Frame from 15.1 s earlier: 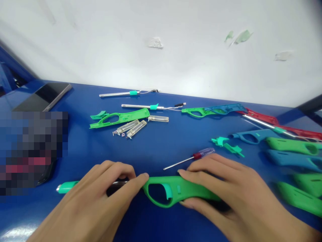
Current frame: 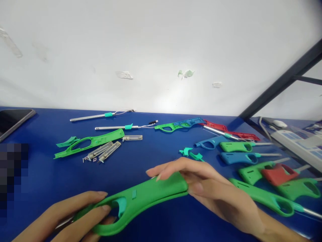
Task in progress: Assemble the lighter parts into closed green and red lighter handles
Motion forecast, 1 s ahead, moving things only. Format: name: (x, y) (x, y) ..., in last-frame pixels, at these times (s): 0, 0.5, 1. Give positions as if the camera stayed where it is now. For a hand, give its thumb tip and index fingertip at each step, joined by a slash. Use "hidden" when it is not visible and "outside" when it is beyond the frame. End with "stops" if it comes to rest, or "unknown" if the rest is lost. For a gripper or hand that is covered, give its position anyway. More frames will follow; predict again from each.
green lighter with metal nozzle: (130, 202) (131, 204) (137, 197)
right hand: (189, 189)/(161, 179) (191, 191)/(163, 182) (160, 196)/(160, 186)

